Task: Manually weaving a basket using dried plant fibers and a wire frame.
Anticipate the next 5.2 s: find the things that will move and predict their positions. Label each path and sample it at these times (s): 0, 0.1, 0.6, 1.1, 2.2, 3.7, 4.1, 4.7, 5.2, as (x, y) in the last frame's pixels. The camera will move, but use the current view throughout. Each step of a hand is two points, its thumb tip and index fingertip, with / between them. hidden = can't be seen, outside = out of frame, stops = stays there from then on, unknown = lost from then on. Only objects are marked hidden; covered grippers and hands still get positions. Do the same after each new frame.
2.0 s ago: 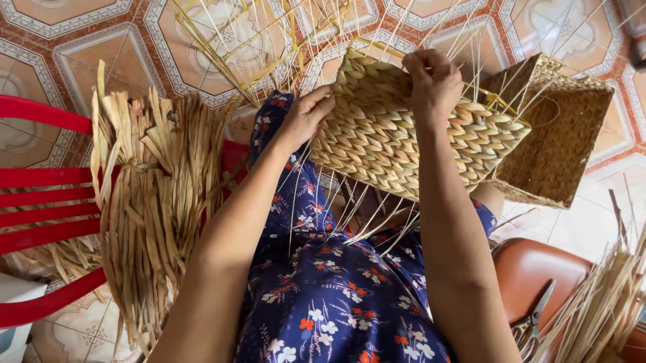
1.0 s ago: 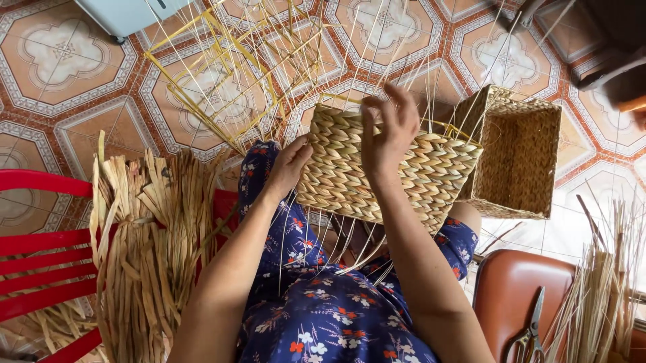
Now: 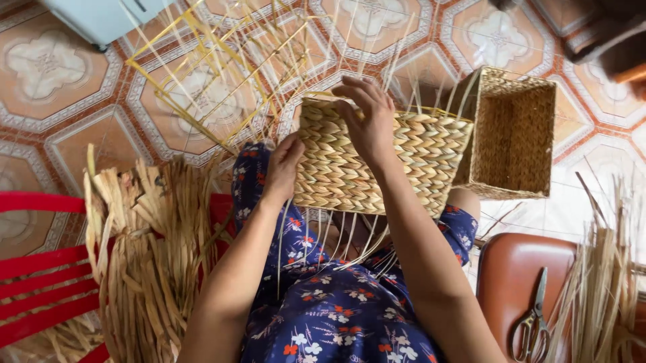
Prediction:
partly woven yellow wire basket: (382, 156) (377, 150) (441, 104) (424, 185) (394, 183) (391, 175) stops
left hand: (303, 143)/(311, 132) (304, 135)/(312, 128) (407, 146)/(423, 136) (339, 219)/(348, 215) (306, 200)/(313, 192) (368, 228)/(396, 198) (367, 210)/(391, 184) (382, 220)/(388, 201) (378, 214)/(380, 203)
right hand: (343, 103)/(342, 93) (399, 114)/(396, 104) (572, 162)/(536, 136) (482, 235)/(498, 224) (471, 212)/(466, 233) (369, 250)/(361, 241) (387, 197)/(388, 188) (383, 206)/(384, 198) (380, 216)/(385, 214)

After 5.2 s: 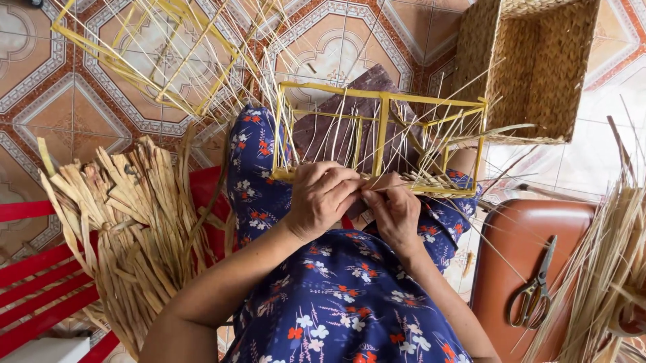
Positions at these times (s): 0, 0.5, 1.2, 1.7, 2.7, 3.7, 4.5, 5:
partly woven yellow wire basket: (378, 141) (382, 142) (386, 140) (384, 137) (388, 137) (389, 132) stops
left hand: (362, 192)/(363, 180) (367, 194)/(366, 184) (330, 183)/(315, 140) (343, 166)/(348, 169) (353, 188)/(342, 179) (355, 181)/(353, 171) (355, 150)/(348, 152) (355, 101)/(361, 118)
right hand: (365, 191)/(371, 188) (369, 194)/(371, 196) (339, 169)/(335, 156) (361, 186)/(341, 167) (369, 184)/(367, 177) (384, 187)/(400, 189) (375, 194)/(383, 192) (381, 213)/(385, 203)

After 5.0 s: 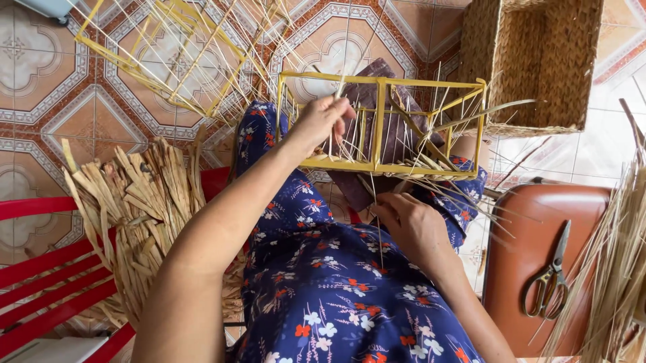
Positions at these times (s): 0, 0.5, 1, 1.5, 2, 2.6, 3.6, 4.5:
left hand: (349, 100)/(356, 116) (307, 67)/(323, 76) (282, 131)/(286, 120) (288, 147)/(290, 131) (290, 149)/(291, 133) (295, 164)/(292, 161) (314, 168)/(307, 153) (294, 147)/(284, 141)
right hand: (378, 208)/(382, 198) (387, 183)/(384, 168) (358, 126)/(368, 131) (343, 112)/(356, 112) (347, 98)/(348, 95) (433, 198)/(431, 190) (334, 160)/(347, 159) (341, 166)/(340, 157)

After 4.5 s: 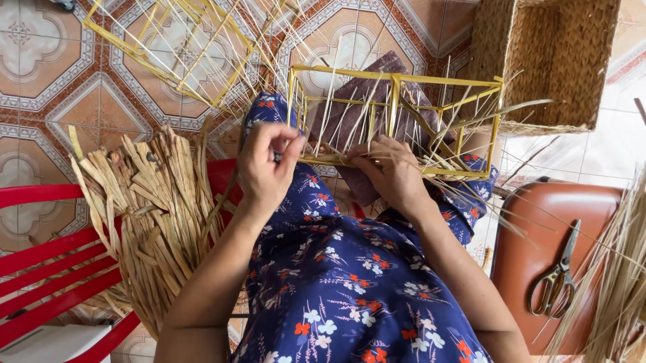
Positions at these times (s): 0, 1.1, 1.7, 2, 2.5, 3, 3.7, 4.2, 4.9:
left hand: (307, 142)/(297, 136) (337, 163)/(332, 154) (388, 205)/(392, 183) (420, 161)/(417, 157) (410, 159)/(414, 139) (443, 178)/(441, 157) (449, 155)/(451, 145) (453, 174)/(455, 175) (461, 176)/(460, 169)
right hand: (354, 162)/(353, 154) (358, 161)/(359, 152) (446, 232)/(443, 216) (435, 178)/(447, 158) (436, 141)/(434, 136) (473, 205)/(481, 191) (466, 146)/(467, 142) (455, 196)/(459, 175) (476, 180)/(477, 166)

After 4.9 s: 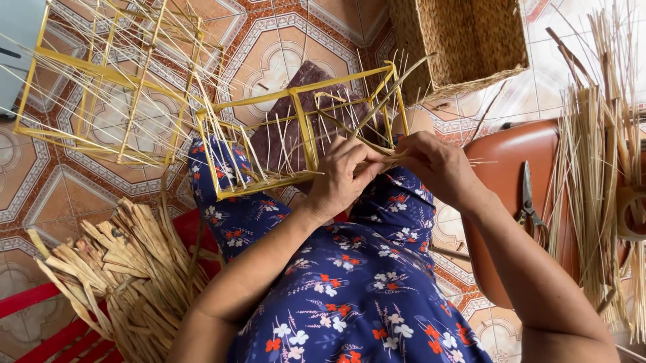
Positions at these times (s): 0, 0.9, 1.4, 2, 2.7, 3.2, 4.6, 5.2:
left hand: (382, 165)/(378, 159) (378, 171)/(381, 158) (379, 163)/(374, 159) (366, 118)/(366, 127) (363, 94)/(380, 101) (344, 177)/(326, 130) (253, 205)/(249, 200) (305, 178)/(292, 172)
right hand: (401, 163)/(397, 150) (396, 152)/(404, 149) (410, 167)/(417, 168) (408, 161)/(403, 161) (413, 170)/(410, 166) (382, 158)/(389, 138) (471, 179)/(458, 180) (360, 167)/(359, 158)

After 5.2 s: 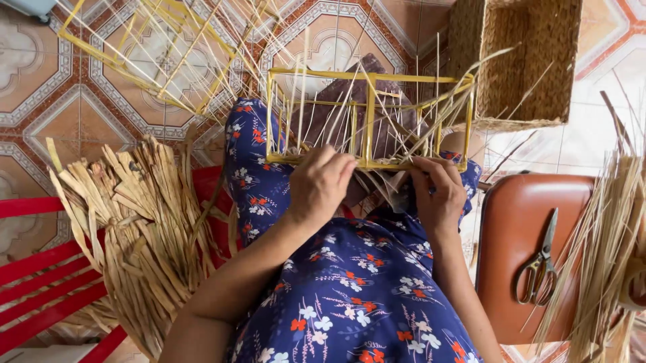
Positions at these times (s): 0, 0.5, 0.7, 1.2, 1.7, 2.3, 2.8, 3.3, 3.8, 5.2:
dried plant fiber strip: hidden hidden hidden hidden hidden (118, 150) (381, 150) (396, 154) (340, 139) (93, 219)
left hand: (358, 165)/(347, 155) (343, 162)/(335, 140) (333, 168)/(324, 141) (191, 201)/(187, 194) (204, 212)/(198, 210) (129, 193)/(138, 184) (301, 207)/(312, 207) (347, 215)/(357, 208) (301, 163)/(318, 174) (136, 219)/(135, 212)
right hand: (415, 169)/(417, 159) (427, 163)/(427, 161) (432, 158)/(426, 158) (458, 162)/(450, 164) (443, 169)/(437, 167) (398, 180)/(391, 175) (378, 158)/(367, 133) (392, 153)/(376, 163) (475, 145)/(462, 124) (437, 153)/(430, 156)

